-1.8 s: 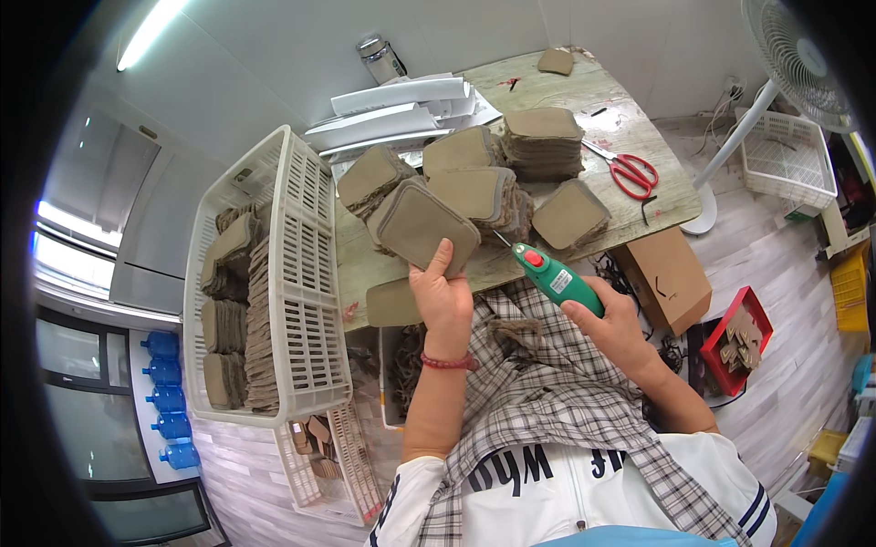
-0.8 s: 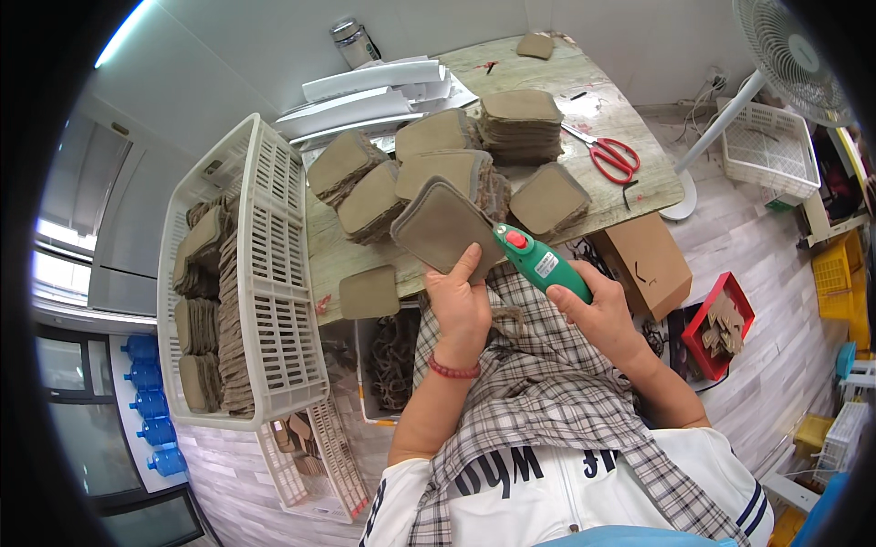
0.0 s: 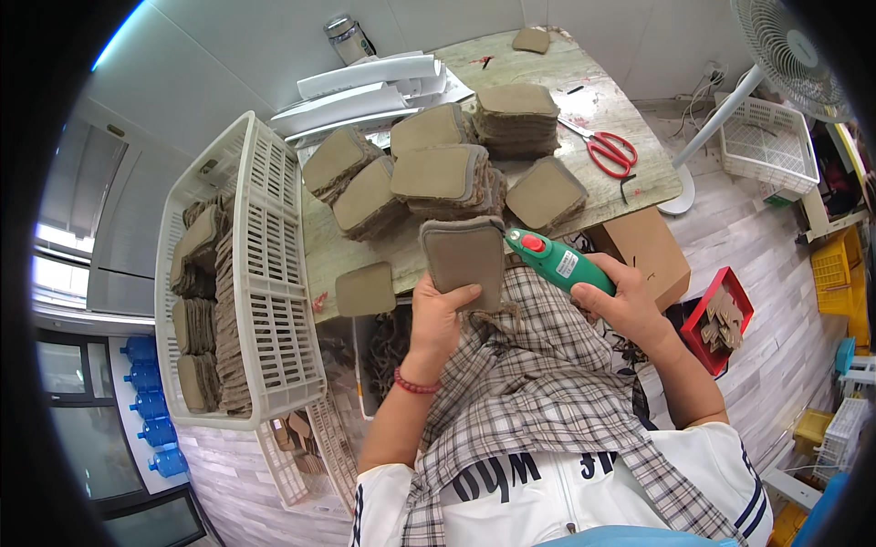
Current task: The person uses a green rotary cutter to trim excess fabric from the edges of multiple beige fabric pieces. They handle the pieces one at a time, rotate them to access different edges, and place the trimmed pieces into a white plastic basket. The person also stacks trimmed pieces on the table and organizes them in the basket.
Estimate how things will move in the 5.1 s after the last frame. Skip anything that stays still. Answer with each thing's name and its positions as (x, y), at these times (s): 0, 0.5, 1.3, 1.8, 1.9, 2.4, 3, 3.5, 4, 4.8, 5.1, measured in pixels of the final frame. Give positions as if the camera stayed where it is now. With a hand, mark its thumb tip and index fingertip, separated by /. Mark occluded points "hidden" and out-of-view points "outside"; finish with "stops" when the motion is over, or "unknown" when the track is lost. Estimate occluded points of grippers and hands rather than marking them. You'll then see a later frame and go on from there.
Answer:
green electric cutter: (560, 264) (562, 288) (555, 297) (554, 306) (553, 308) (545, 312) (530, 300) (535, 313) (527, 284) (529, 291) (529, 291)
beige fabric piece: (463, 263) (468, 285) (472, 319) (450, 312) (451, 313) (465, 323) (476, 330) (456, 324) (392, 277) stops
left hand: (478, 287)/(469, 258) (464, 311)/(464, 270) (457, 338)/(478, 301) (438, 295)/(435, 285) (441, 296)/(437, 286) (461, 308)/(457, 296) (471, 316)/(469, 303) (450, 306)/(446, 298) (388, 293)/(378, 276) (423, 290)/(434, 282) (390, 275)/(374, 252)
right hand: (574, 291)/(574, 270) (574, 313)/(579, 276) (574, 318)/(568, 302) (572, 328)/(570, 306) (572, 330)/(571, 306) (563, 335)/(562, 305) (550, 323)/(547, 301) (552, 335)/(553, 304) (539, 308)/(541, 286) (539, 314)/(543, 295) (539, 314)/(545, 296)

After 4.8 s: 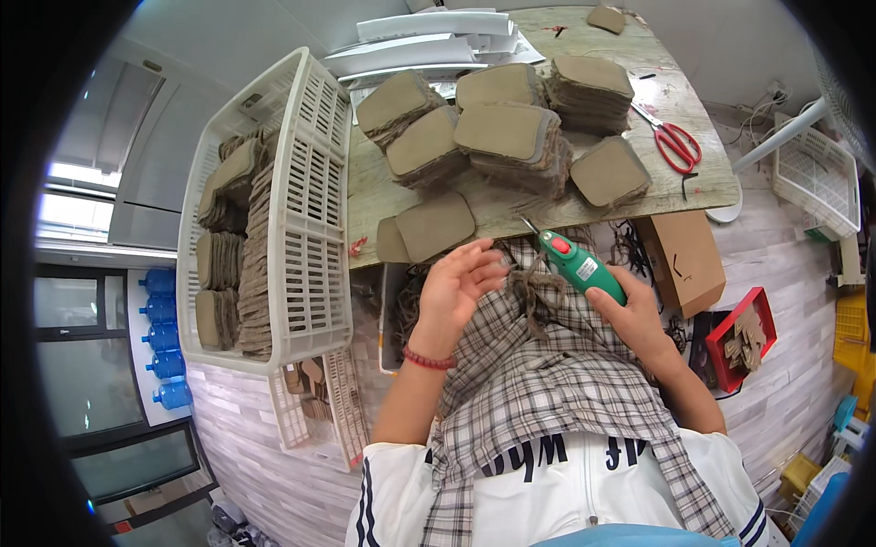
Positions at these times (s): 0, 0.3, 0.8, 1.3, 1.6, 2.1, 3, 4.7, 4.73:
green electric cutter: (582, 268) (581, 268) (576, 267) (583, 282) (580, 287) (577, 295) (581, 278) (578, 287) (578, 288)
beige fabric piece: (435, 226) (441, 224) (436, 244) (476, 267) (487, 274) (491, 294) (462, 271) (453, 270) (452, 269)
left hand: (471, 249)/(483, 243) (435, 229)/(422, 203) (433, 241)/(427, 233) (472, 256)/(469, 245) (482, 264)/(480, 251) (492, 285)/(496, 267) (463, 269)/(462, 238) (447, 273)/(428, 245) (446, 273)/(428, 246)
right hand: (589, 293)/(594, 275) (589, 294)/(595, 276) (581, 298)/(593, 261) (588, 317)/(606, 269) (587, 323)/(605, 273) (587, 331)/(601, 280) (590, 314)/(596, 276) stops

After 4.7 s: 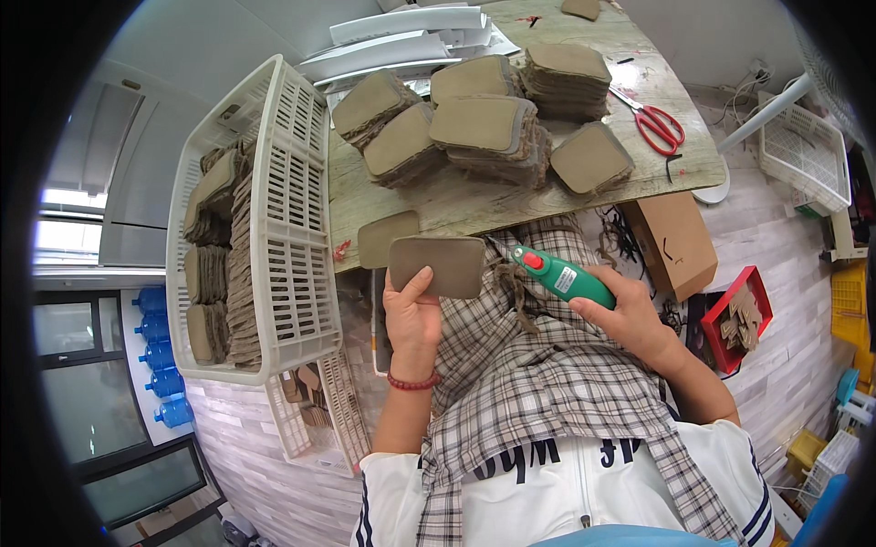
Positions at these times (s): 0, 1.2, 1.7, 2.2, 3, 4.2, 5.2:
green electric cutter: (564, 278) (577, 260) (583, 261) (591, 256) (586, 264) (580, 268) (655, 184)
beige fabric piece: (437, 267) (392, 239) stops
left hand: (430, 271)/(410, 244) (375, 239)/(345, 219) (450, 137)/(450, 100) (476, 111)/(480, 86) (764, 542)/(781, 527) (447, 101)/(455, 81) (669, 546)/(681, 541)
right hand: (573, 306)/(580, 276) (585, 287)/(593, 261) (590, 287)/(598, 263) (597, 284)/(605, 262) (591, 293)/(600, 273) (586, 295)/(595, 271) (655, 206)/(667, 201)

